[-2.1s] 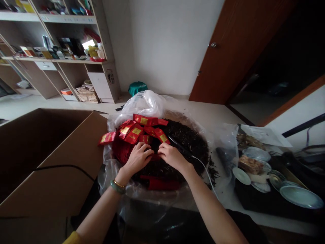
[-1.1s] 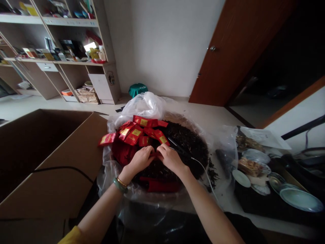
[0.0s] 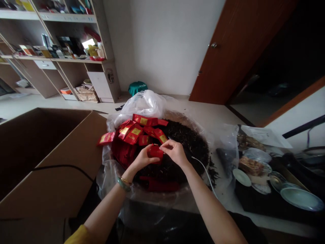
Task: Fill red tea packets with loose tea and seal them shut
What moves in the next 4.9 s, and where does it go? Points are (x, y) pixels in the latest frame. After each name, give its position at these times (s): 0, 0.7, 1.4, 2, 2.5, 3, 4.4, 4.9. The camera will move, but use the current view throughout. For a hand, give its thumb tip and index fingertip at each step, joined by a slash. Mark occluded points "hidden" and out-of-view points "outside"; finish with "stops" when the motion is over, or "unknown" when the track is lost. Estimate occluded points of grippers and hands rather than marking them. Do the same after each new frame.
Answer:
red tea packet: (156, 153) (154, 156) (158, 158) (157, 156) (156, 162) (158, 163) (157, 166) (155, 164)
black handheld heat sealer: (184, 150) (184, 150) (184, 150) (184, 150) (184, 150) hidden (161, 150) (162, 149)
left hand: (160, 158)/(158, 147) (160, 161)/(156, 158) (160, 165)/(157, 161) (163, 163)/(159, 157) (157, 148)/(157, 152) (165, 159)/(163, 156) (166, 161)/(163, 159) (164, 160)/(161, 158)
right hand: (159, 147)/(160, 148) (157, 157)/(155, 157) (153, 163)/(157, 160) (157, 155)/(155, 152) (159, 150)/(159, 148) (164, 145)/(163, 146) (162, 155)/(158, 149) (162, 154)/(159, 148)

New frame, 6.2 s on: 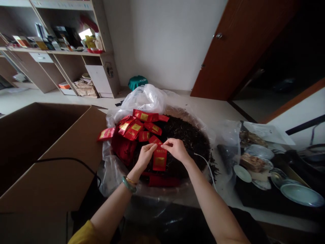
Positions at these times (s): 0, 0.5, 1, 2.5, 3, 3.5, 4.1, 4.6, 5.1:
red tea packet: (160, 159) (160, 139) (163, 156) (160, 151) (162, 141) (161, 119) (165, 122) stops
black handheld heat sealer: (172, 147) (179, 148) stops
red tea packet: hidden hidden hidden hidden hidden hidden (150, 175) (157, 157) (159, 149)
left hand: (159, 144)/(159, 148) (142, 123)/(144, 122) (163, 160)/(161, 147) (155, 150)/(159, 141) (154, 137)/(153, 134) (151, 120)/(151, 122) (157, 144)/(157, 130) (162, 121)/(164, 116) (160, 152)/(158, 155)
right hand: (160, 145)/(162, 147) (157, 155)/(160, 152) (165, 160)/(164, 149) (155, 178)/(152, 177) (155, 176)/(153, 179) (155, 175)/(154, 178) (158, 174)/(154, 175) (163, 158)/(161, 157) (164, 154)/(165, 139)

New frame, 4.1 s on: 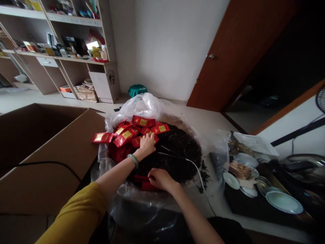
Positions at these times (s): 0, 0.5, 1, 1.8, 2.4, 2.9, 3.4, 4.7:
red tea packet: (145, 179) (152, 161) (155, 154) (153, 168) (153, 167) (156, 158) stops
left hand: (153, 149)/(153, 135) (158, 127)/(161, 123) (155, 156)/(153, 159) (153, 152)/(152, 144) (160, 126)/(159, 124) (155, 156)/(154, 161) (152, 157)/(152, 157) (153, 164)/(156, 152)
right hand: (152, 178)/(148, 179) (158, 162)/(155, 161) (158, 158)/(161, 144) (162, 158)/(161, 160) (162, 157)/(161, 158) (164, 153)/(163, 155) (157, 156)/(159, 160) (152, 156)/(148, 154)

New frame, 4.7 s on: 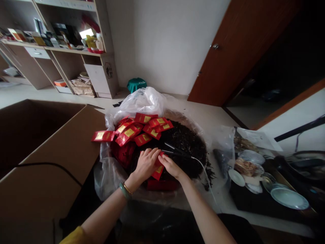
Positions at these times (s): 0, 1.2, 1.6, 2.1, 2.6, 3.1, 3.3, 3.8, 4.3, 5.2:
red tea packet: (160, 157) (148, 151) (146, 141) (152, 146) (149, 147) (146, 147) (150, 146) (151, 148) (151, 147) (151, 150)
small tea scoop: hidden hidden hidden hidden hidden (162, 147) (164, 134) (159, 137) (158, 137) hidden
left hand: (158, 163)/(160, 151) (150, 155)/(146, 146) (149, 145)/(143, 135) (155, 151)/(152, 140) (153, 154)/(151, 141) (151, 153)/(146, 141) (154, 151)/(151, 140) (155, 152)/(155, 144) (148, 147)/(151, 147) (150, 146)/(151, 146)
right hand: (158, 156)/(152, 153) (155, 162)/(157, 147) (137, 182)/(132, 179) (151, 173)/(152, 156) (151, 174)/(148, 157) (159, 152)/(158, 146) (158, 142)/(160, 134) (156, 142)/(155, 136) (156, 142)/(154, 136) (153, 146)/(150, 146)

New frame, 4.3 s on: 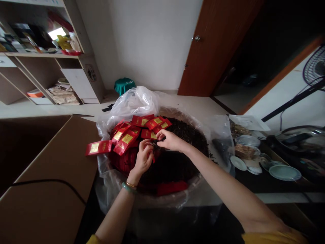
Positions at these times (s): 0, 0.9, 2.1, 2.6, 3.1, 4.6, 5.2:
red tea packet: (154, 150) (155, 153) (154, 151) (151, 151) (158, 157) (153, 157) (152, 157)
left hand: (151, 151)/(154, 150) (152, 150)/(154, 150) (158, 155)/(154, 143) (157, 155)/(150, 145) (155, 150)/(155, 150) (158, 154)/(157, 153) (158, 154)/(157, 153)
right hand: (158, 145)/(155, 139) (156, 149)/(153, 150) (152, 149)/(155, 153) (153, 151)/(150, 148) (161, 148)/(155, 142) (175, 155)/(173, 143) (177, 148)/(175, 140)

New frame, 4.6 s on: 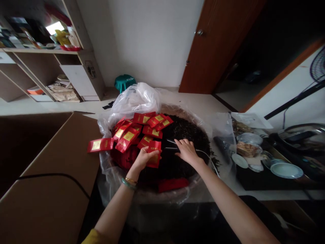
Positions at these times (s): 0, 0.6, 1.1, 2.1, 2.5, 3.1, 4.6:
black handheld heat sealer: (174, 146) (174, 140) (161, 146) (162, 145) (162, 145) (174, 137) (178, 141)
red tea packet: (154, 154) (154, 155) (154, 158) (155, 158) (155, 159) (153, 158) (157, 116)
left hand: (160, 151)/(159, 150) (160, 151)/(159, 151) (161, 154)/(160, 152) (161, 154)/(161, 153) (162, 155)/(161, 153) (156, 148)/(155, 147) (145, 141)/(144, 138)
right hand: (177, 152)/(175, 140) (179, 145)/(176, 138) (165, 151)/(161, 144) (166, 150)/(162, 144) (166, 150)/(162, 144) (177, 143)/(175, 135) (164, 118)/(165, 113)

